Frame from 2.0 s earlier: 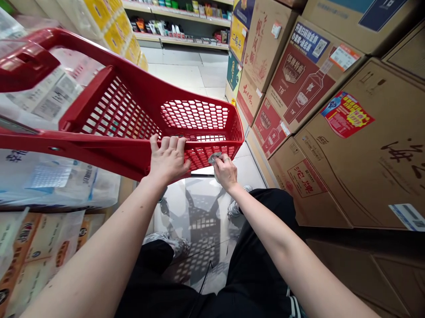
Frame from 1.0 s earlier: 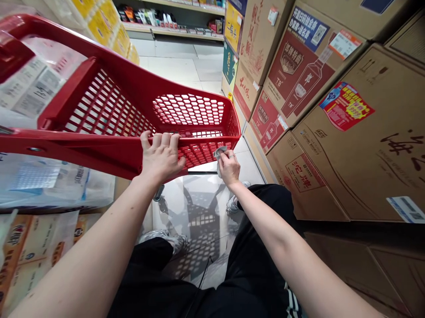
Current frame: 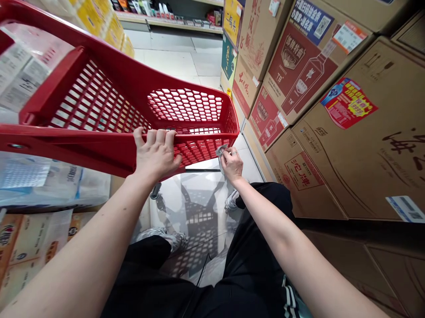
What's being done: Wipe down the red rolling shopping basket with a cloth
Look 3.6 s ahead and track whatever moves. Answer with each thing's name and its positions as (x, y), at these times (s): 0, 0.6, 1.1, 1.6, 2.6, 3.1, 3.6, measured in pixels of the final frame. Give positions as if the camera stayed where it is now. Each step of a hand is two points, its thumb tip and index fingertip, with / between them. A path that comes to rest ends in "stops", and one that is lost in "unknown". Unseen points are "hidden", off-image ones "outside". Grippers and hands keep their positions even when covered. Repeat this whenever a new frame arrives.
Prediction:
small gray cloth: (221, 152) (219, 152) (217, 153) (219, 159) (224, 156) (221, 162) hidden

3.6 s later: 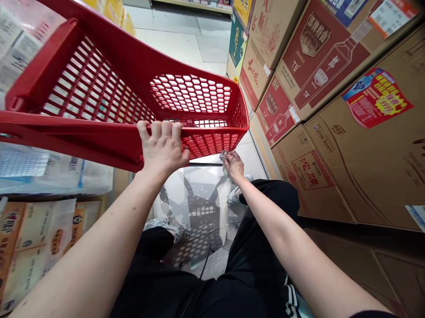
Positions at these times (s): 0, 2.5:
left hand: (190, 150)/(187, 125) (201, 161)/(194, 130)

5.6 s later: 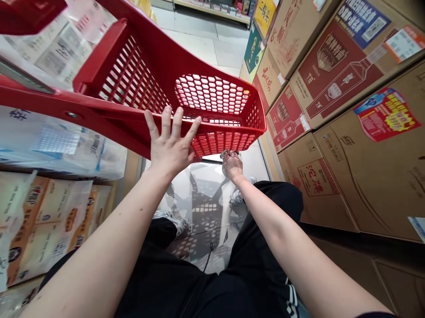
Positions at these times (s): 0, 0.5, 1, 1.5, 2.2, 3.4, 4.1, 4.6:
small gray cloth: (226, 157) (220, 156) (222, 158) (219, 157) (214, 157) (217, 153) (222, 156) (214, 148)

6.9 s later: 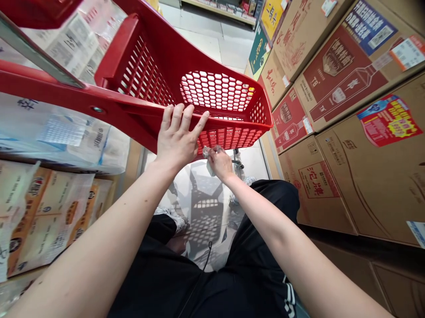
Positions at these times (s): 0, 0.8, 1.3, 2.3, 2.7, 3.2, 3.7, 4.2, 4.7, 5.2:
red rolling shopping basket: (180, 99) (184, 99) (182, 100) (174, 102) (170, 101) (171, 102) (173, 100) (176, 102) stops
small gray cloth: (209, 156) (218, 157) (213, 159) (208, 155) (204, 153) (198, 152) (197, 147) (207, 143) (210, 153) (201, 161)
left hand: (205, 144)/(208, 112) (206, 147)/(212, 113) (205, 148)/(212, 113) (184, 131)/(189, 111) (187, 130)/(191, 109) (185, 130)/(194, 111) (193, 134)/(198, 111) (198, 135)/(200, 110) (194, 132)/(199, 111) (197, 135)/(202, 110)

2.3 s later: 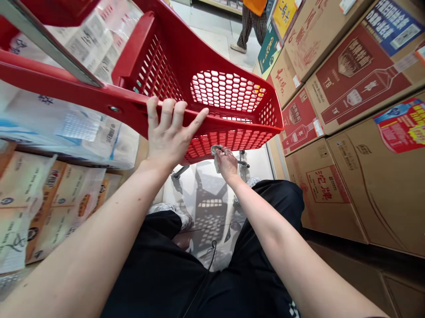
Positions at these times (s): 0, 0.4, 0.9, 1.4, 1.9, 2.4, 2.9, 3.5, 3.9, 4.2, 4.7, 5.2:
red rolling shopping basket: (189, 100) (186, 99) (186, 100) (189, 98) (192, 100) (193, 101) (193, 101) (194, 100) (196, 101) (197, 101) (200, 100) (203, 98)
small gray cloth: (216, 154) (213, 152) (208, 150) (207, 146) (217, 142) (218, 152) (209, 160) (209, 160) (214, 157) (218, 161) (217, 163) (211, 152)
left hand: (198, 129)/(203, 110) (201, 129)/(206, 108) (199, 129)/(209, 109) (206, 133)/(213, 110) (211, 135)/(215, 109) (207, 131)/(214, 110) (209, 135)/(217, 109) (210, 135)/(218, 109) (211, 134)/(220, 110) (210, 132)/(222, 111) (212, 133)/(221, 112) (202, 137)/(216, 114)

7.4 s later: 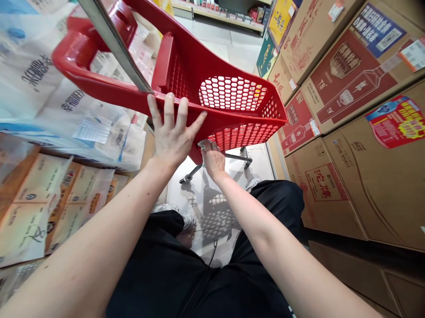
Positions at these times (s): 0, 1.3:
red rolling shopping basket: (201, 103) (212, 102)
small gray cloth: (205, 148) (221, 155)
left hand: (200, 128)/(205, 110) (215, 130)/(218, 114)
right hand: (206, 150)/(205, 142) (221, 158)/(219, 151)

